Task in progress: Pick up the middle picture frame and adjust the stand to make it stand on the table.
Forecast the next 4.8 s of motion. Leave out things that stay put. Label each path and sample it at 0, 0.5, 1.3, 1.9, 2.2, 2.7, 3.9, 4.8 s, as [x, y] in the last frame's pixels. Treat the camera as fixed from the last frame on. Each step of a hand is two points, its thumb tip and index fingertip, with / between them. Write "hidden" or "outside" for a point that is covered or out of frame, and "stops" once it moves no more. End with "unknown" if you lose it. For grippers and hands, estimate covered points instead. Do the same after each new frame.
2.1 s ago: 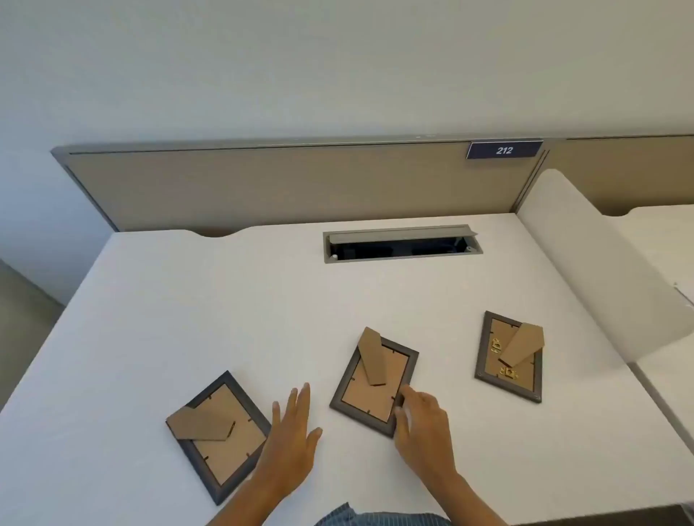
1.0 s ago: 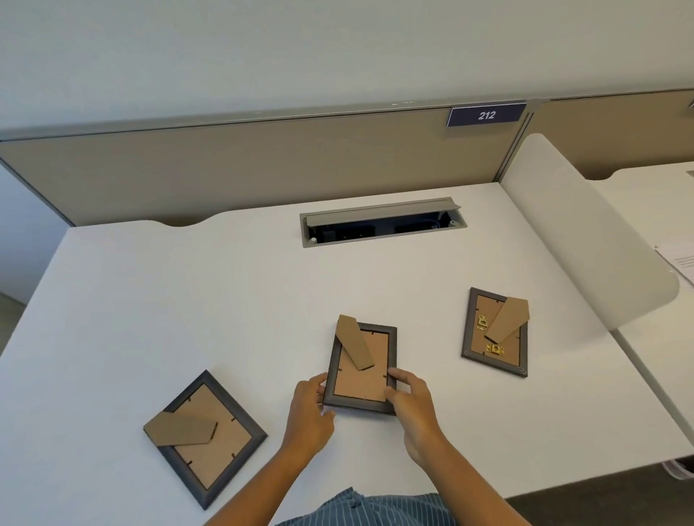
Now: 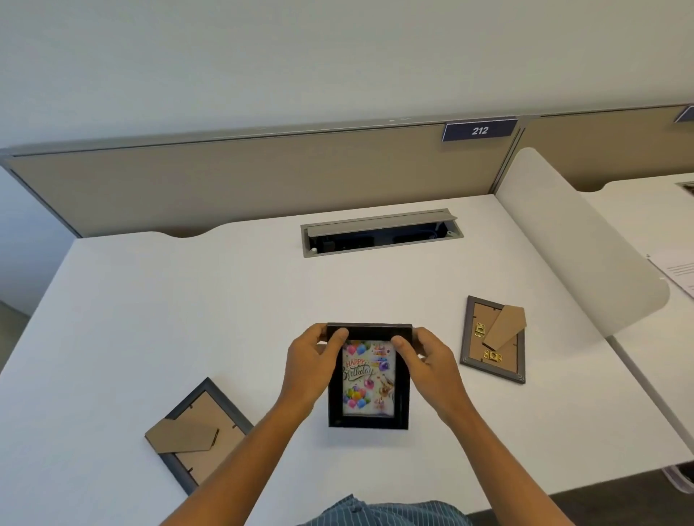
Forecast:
black picture frame with birthday print: [369, 376] [366, 394] [374, 363] [382, 351] [385, 356] [392, 350] [396, 342] [396, 341]
left hand: [340, 328]/[342, 328] [329, 324]/[334, 333] [345, 340]/[343, 329] [346, 356]/[353, 342] [349, 356]/[356, 343] [364, 343]/[367, 331] [380, 311]/[379, 297] [380, 309]/[370, 289]
right hand: [396, 338]/[395, 340] [398, 331]/[389, 344] [399, 352]/[401, 347] [420, 359]/[400, 345] [427, 341]/[396, 343] [442, 329]/[399, 334] [441, 317]/[407, 325] [442, 324]/[413, 333]

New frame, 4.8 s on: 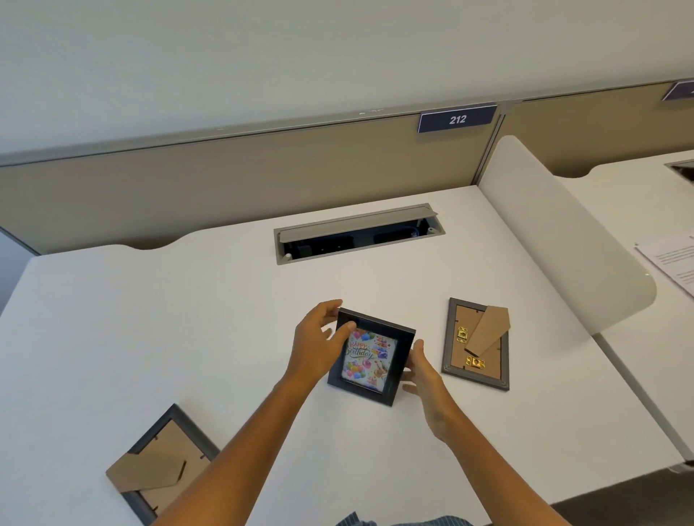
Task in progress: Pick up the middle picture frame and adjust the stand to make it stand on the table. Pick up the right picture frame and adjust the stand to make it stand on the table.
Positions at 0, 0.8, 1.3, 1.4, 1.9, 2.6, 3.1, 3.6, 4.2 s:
black picture frame with flower print: [476, 344] [476, 344] [476, 343] [476, 342] [485, 327] [508, 367] [504, 370] [526, 349] [530, 356]
left hand: [350, 324]/[340, 303] [465, 379]/[440, 347] [468, 376]/[443, 345] [464, 375]/[445, 344] [460, 340]/[462, 321] [479, 301]/[476, 293] [481, 304]/[484, 298] [501, 339]/[504, 329] [504, 344]/[513, 334]
right hand: [416, 338]/[388, 346] [486, 382]/[502, 363] [478, 384]/[500, 362] [483, 386]/[503, 359] [512, 357]/[517, 337] [561, 310]/[545, 327] [555, 316]/[538, 329] [584, 330]/[561, 334] [610, 329]/[539, 324]

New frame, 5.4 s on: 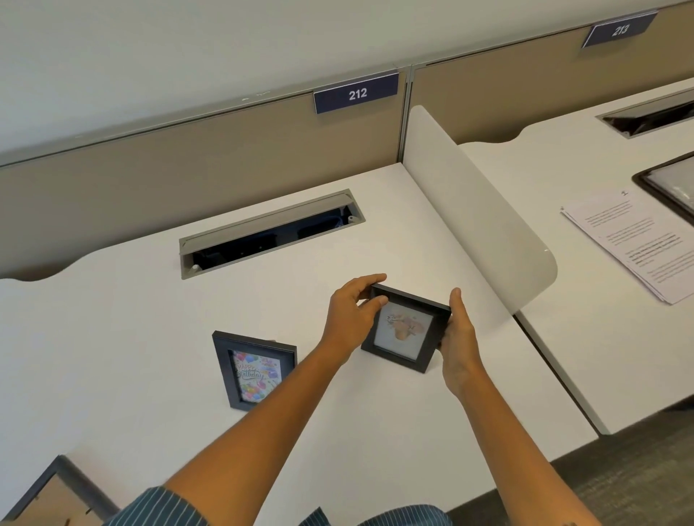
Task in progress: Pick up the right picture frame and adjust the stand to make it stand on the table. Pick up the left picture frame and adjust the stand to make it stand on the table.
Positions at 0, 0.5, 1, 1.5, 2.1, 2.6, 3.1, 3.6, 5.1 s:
brown picture frame with donut print: [56, 502] [56, 502] [56, 502] [56, 502] [56, 502] outside outside [63, 525] outside
left hand: [380, 296]/[382, 275] [388, 298]/[378, 273] [382, 307]/[348, 253] [213, 371]/[178, 305] [19, 480]/outside outside outside outside outside
right hand: [452, 290]/[419, 306] [452, 290]/[419, 307] [445, 308]/[453, 285] [266, 342]/[283, 288] [65, 454]/[75, 391] outside/[98, 476] outside/[91, 502] outside/[75, 503] outside/[15, 488]

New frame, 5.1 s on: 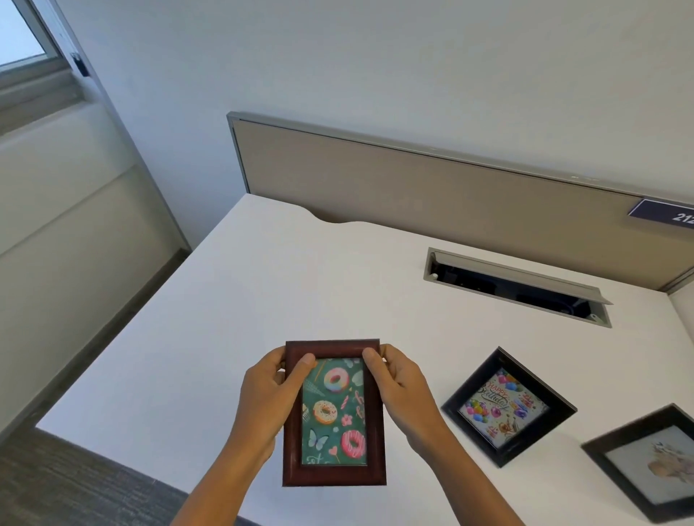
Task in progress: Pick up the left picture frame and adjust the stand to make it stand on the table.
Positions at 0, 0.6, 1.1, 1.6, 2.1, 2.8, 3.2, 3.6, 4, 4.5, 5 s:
brown picture frame with donut print: [334, 412] [331, 377] [340, 372] [337, 370] [345, 366] [386, 377] [389, 388] [388, 391] [388, 392] [389, 391] [383, 381]
left hand: [309, 353]/[307, 352] [307, 383]/[307, 367] [300, 371]/[304, 356] [294, 365]/[302, 353] [310, 363]/[318, 347] [359, 350]/[370, 321] [373, 356]/[376, 324] [376, 357]/[376, 328] [378, 359]/[380, 333] [364, 349]/[373, 349] [356, 350]/[365, 347]
right hand: [368, 350]/[363, 366] [367, 384]/[365, 371] [368, 394]/[368, 354] [366, 385]/[355, 340] [358, 386]/[362, 350] [441, 390]/[395, 375] [433, 377]/[406, 379] [430, 378]/[404, 383] [434, 381]/[402, 387] [440, 389]/[406, 388] [433, 368]/[403, 369]

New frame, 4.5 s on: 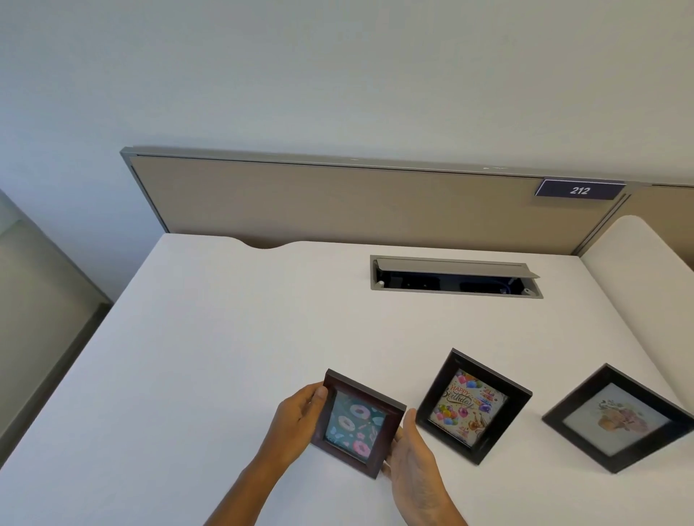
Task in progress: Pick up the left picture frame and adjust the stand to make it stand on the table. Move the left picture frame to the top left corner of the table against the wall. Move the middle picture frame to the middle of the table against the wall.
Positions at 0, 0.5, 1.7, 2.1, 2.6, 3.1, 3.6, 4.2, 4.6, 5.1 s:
brown picture frame with donut print: [357, 424] [348, 414] [183, 257] [167, 243] stops
left hand: [321, 388]/[332, 383] [314, 389]/[323, 382] [150, 251]/[156, 254] [135, 241]/[139, 243] [135, 241]/[139, 244] [178, 280]/[148, 266] [240, 347]/[213, 319] [377, 457]/[334, 409] [423, 474]/[386, 422] [446, 434]/[412, 391]
right hand: [406, 408]/[373, 413] [395, 388]/[366, 393] [205, 219]/[189, 244] [182, 205]/[171, 229] [182, 209]/[174, 234] [224, 269]/[237, 247] [280, 338]/[293, 307] [400, 455]/[419, 406] [470, 490]/[477, 449] [510, 453]/[523, 425]

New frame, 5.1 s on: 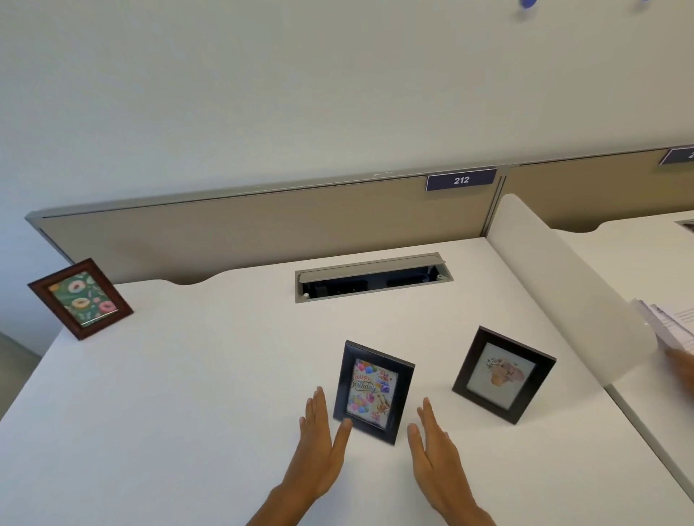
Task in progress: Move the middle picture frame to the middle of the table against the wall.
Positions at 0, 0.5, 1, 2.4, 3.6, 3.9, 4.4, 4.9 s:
black picture frame with birthday print: [372, 392] [373, 391] [367, 397] [262, 289] [267, 273] stops
left hand: [347, 420]/[320, 388] [342, 378]/[349, 368] [332, 373]/[344, 378] [231, 280]/[238, 283] [241, 267]/[244, 269] [240, 281]/[228, 275] [263, 330]/[241, 307] [325, 384]/[302, 350]
right hand: [410, 425]/[425, 397] [415, 381]/[390, 384] [410, 368]/[378, 376] [282, 258]/[270, 273] [283, 247]/[276, 260] [290, 254]/[290, 261] [305, 313]/[317, 289] [364, 384]/[373, 351]

